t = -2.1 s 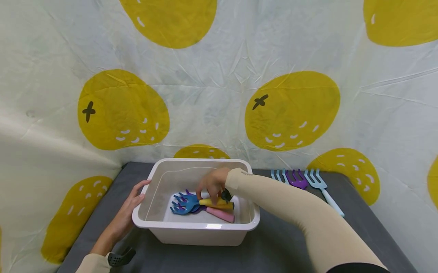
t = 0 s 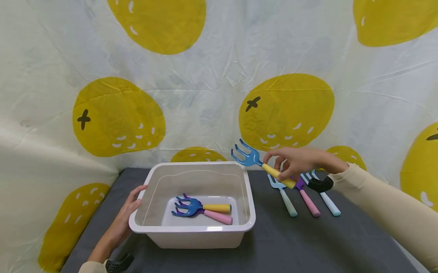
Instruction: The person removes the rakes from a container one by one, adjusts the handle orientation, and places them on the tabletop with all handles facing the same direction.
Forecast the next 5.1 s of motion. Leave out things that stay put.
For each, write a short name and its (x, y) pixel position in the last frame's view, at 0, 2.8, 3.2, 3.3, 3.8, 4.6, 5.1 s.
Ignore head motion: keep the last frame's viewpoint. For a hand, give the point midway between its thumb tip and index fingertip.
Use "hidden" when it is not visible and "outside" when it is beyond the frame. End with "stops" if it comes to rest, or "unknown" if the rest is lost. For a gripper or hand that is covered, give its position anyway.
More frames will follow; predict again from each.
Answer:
blue rake with yellow handle: (264, 166) hidden (354, 246) (350, 244) stops

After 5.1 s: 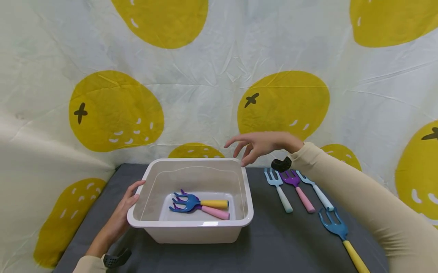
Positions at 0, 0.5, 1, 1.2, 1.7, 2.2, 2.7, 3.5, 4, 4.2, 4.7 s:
blue rake with yellow handle: (201, 203) (201, 203) (201, 203) (201, 203) (201, 203) (200, 204) (198, 201) (212, 170) (245, 160) (259, 160) (286, 175)
right hand: (237, 156) (209, 172) (202, 192) (206, 197) (211, 203) (212, 206) (210, 202) (224, 175) (257, 167) (270, 169) (299, 184)

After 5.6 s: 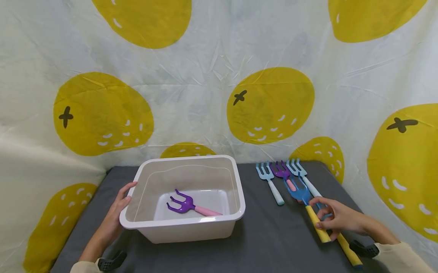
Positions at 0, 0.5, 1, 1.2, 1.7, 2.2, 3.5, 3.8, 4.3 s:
blue rake with yellow handle: (307, 206) (314, 219) (314, 229) (316, 231) (316, 231) (316, 235) stops
right hand: (319, 216) (325, 232) (325, 242) (326, 244) (327, 244) (327, 237) (264, 168) (238, 165) unknown

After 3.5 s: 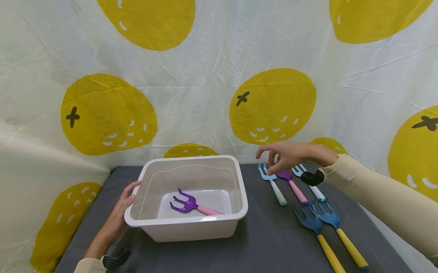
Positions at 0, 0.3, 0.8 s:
right hand: (266, 168) (240, 164) unknown

